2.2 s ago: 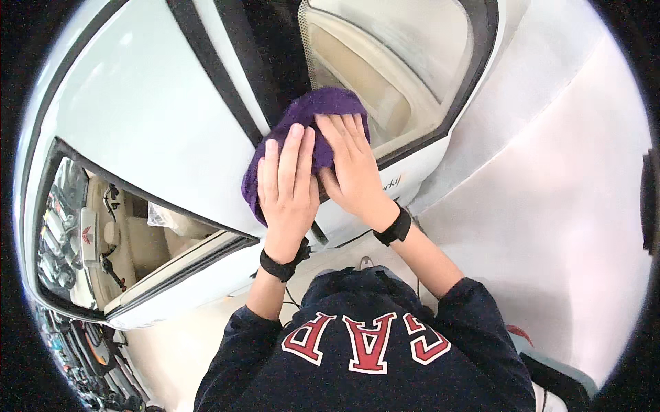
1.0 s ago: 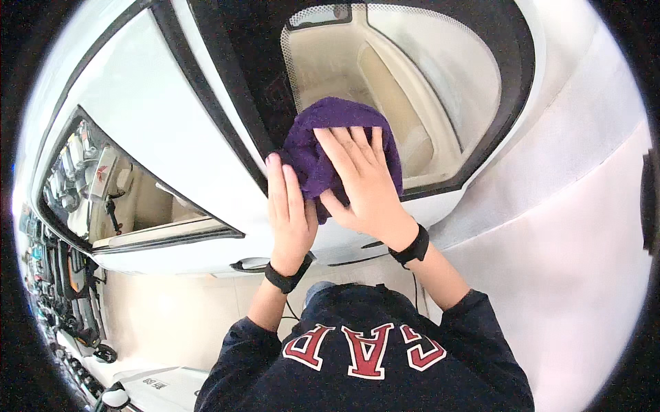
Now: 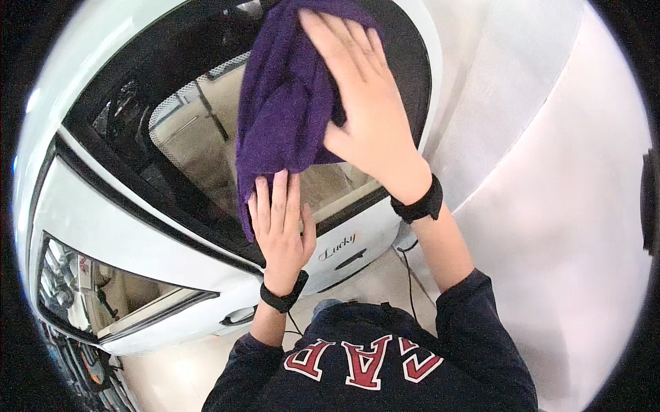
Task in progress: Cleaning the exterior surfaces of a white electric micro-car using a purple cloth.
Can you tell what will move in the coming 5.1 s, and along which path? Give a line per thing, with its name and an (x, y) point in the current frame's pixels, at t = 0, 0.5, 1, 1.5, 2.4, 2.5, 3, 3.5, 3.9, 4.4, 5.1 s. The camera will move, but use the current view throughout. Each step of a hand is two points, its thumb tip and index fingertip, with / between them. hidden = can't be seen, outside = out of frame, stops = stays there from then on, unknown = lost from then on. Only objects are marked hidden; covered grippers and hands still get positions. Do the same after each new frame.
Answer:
purple cloth: (294, 103) (377, 156) (356, 218) (288, 261) (225, 210) (227, 211) (289, 261) (341, 241) (383, 212) (379, 227) (387, 206)
left hand: (300, 205)/(291, 173) (346, 212)/(362, 181) (330, 253)/(342, 229) (288, 289)/(282, 277) (238, 266)/(224, 245) (239, 268)/(228, 248) (288, 296)/(284, 278) (324, 275)/(333, 253) (365, 246)/(374, 223) (351, 256)/(367, 236) (362, 235)/(379, 214)
right hand: (321, 101)/(305, 20) (409, 158)/(415, 98) (376, 221)/(389, 185) (300, 281)/(288, 251) (212, 239)/(181, 196) (217, 242)/(185, 201) (298, 276)/(280, 257) (351, 252)/(348, 226) (389, 211)/(403, 192) (385, 228)/(398, 213) (394, 195)/(406, 189)

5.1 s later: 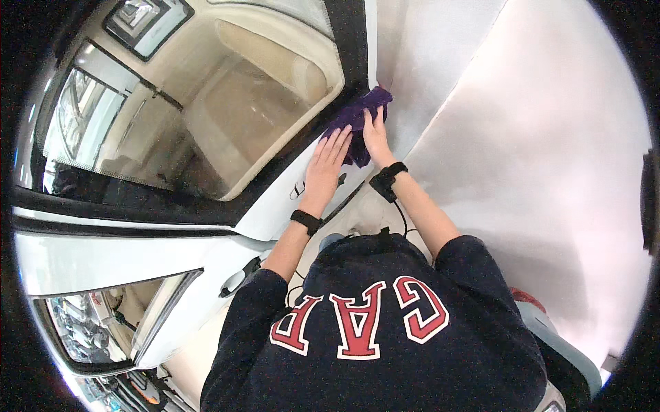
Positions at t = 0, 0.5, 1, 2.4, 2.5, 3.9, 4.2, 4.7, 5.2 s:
purple cloth: (357, 123) (345, 165) (313, 191) (220, 305) (218, 312) outside outside outside outside
left hand: (335, 161)/(349, 132) (327, 196)/(338, 174) (298, 248)/(303, 222) (251, 339)/(239, 326) (248, 343)/(237, 330) outside outside outside outside
right hand: (362, 109)/(377, 100) (354, 162)/(362, 149) (311, 214)/(298, 200) (225, 302)/(211, 301) (221, 306)/(207, 305) outside outside outside outside

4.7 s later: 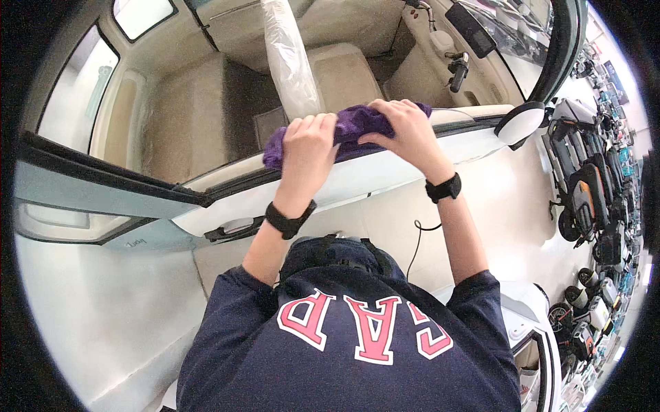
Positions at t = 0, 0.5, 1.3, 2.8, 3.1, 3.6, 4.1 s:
purple cloth: (349, 131) (245, 166) (249, 167) (430, 132) (389, 129) (285, 157) (257, 203)
left hand: (335, 141)/(334, 115) (217, 181)/(209, 155) (224, 175)/(220, 156) (438, 117)/(440, 111) (386, 136)/(386, 107) (261, 170)/(257, 153) (249, 237)/(229, 215)
right hand: (361, 139)/(371, 109) (245, 165)/(246, 151) (255, 159)/(254, 151) (446, 130)/(453, 107) (409, 128)/(409, 102) (303, 164)/(276, 150) (252, 204)/(225, 206)

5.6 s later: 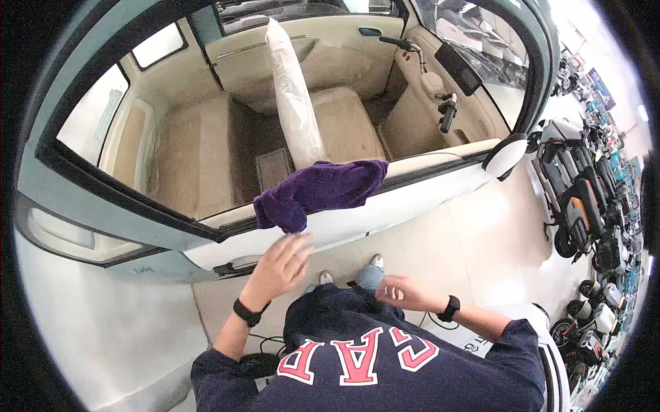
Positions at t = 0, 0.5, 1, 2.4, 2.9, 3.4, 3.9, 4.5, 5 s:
left hand: (305, 262)/(310, 243) (294, 335)/(291, 334) (287, 340)/(284, 339) (298, 334)/(290, 334) (292, 336)/(294, 331) (296, 343)/(288, 340) (300, 348)/(291, 344) (309, 348)/(304, 343) (283, 349)/(279, 343)
right hand: (383, 298)/(379, 292) (398, 321)/(394, 316) (394, 316)/(395, 311) (396, 312)/(397, 301) (401, 307)/(394, 297) (391, 306)/(384, 299) (394, 307)/(383, 297) (396, 299)/(383, 292) (376, 310)/(366, 298)

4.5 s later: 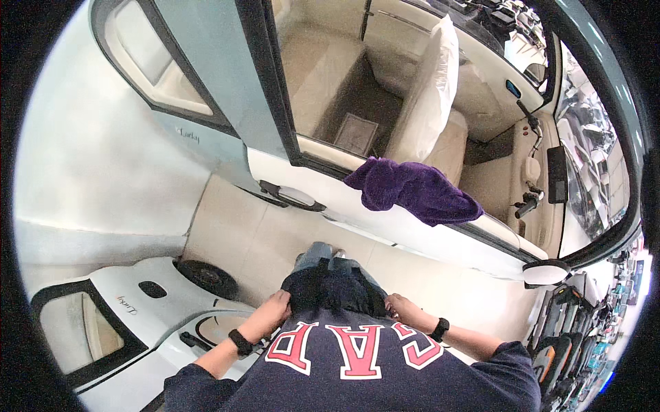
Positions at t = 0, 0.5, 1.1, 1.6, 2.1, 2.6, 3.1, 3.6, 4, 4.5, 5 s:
purple cloth: (414, 191) (414, 191) (414, 191) (414, 191) (414, 191) (414, 191) (414, 191) (412, 189) (362, 169) (405, 187) (366, 173)
left hand: (287, 306)/(286, 298) (268, 292)/(267, 285) (210, 272)/(210, 269) (226, 262)/(228, 254) (238, 254)/(232, 252) (262, 249)/(254, 248) (293, 246)/(287, 240) (352, 222)/(365, 208) (356, 164)/(369, 141) (410, 184)/(416, 173) (354, 166)/(380, 153)
right hand: (388, 315)/(383, 303) (368, 314)/(367, 298) (316, 298)/(315, 289) (312, 324)/(315, 313) (303, 297)/(304, 296) (327, 300)/(336, 299) (380, 273)/(383, 271) (419, 190)/(426, 162) (373, 170)/(371, 150) (423, 192)/(432, 179) (386, 174)/(388, 158)

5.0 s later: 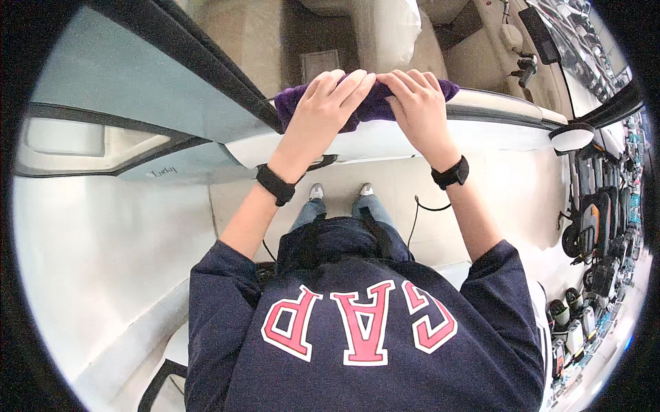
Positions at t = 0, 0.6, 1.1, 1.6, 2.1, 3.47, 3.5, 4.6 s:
purple cloth: (365, 103) (248, 160) (176, 127) (174, 127) (160, 130) (164, 109) (157, 107) (316, 84)
left hand: (348, 102)/(371, 74) (207, 155)/(221, 129) (177, 119)/(184, 97) (177, 117)/(183, 95) (165, 118)/(168, 94) (276, 236)/(293, 226) (276, 232)/(293, 224) (265, 256)/(268, 241)
right hand: (386, 94)/(380, 76) (261, 132)/(233, 107) (262, 253)/(251, 246) (271, 243)/(267, 236) (279, 206)/(276, 205) (187, 83)/(146, 87) (186, 68)/(142, 72) (339, 89)/(311, 66)

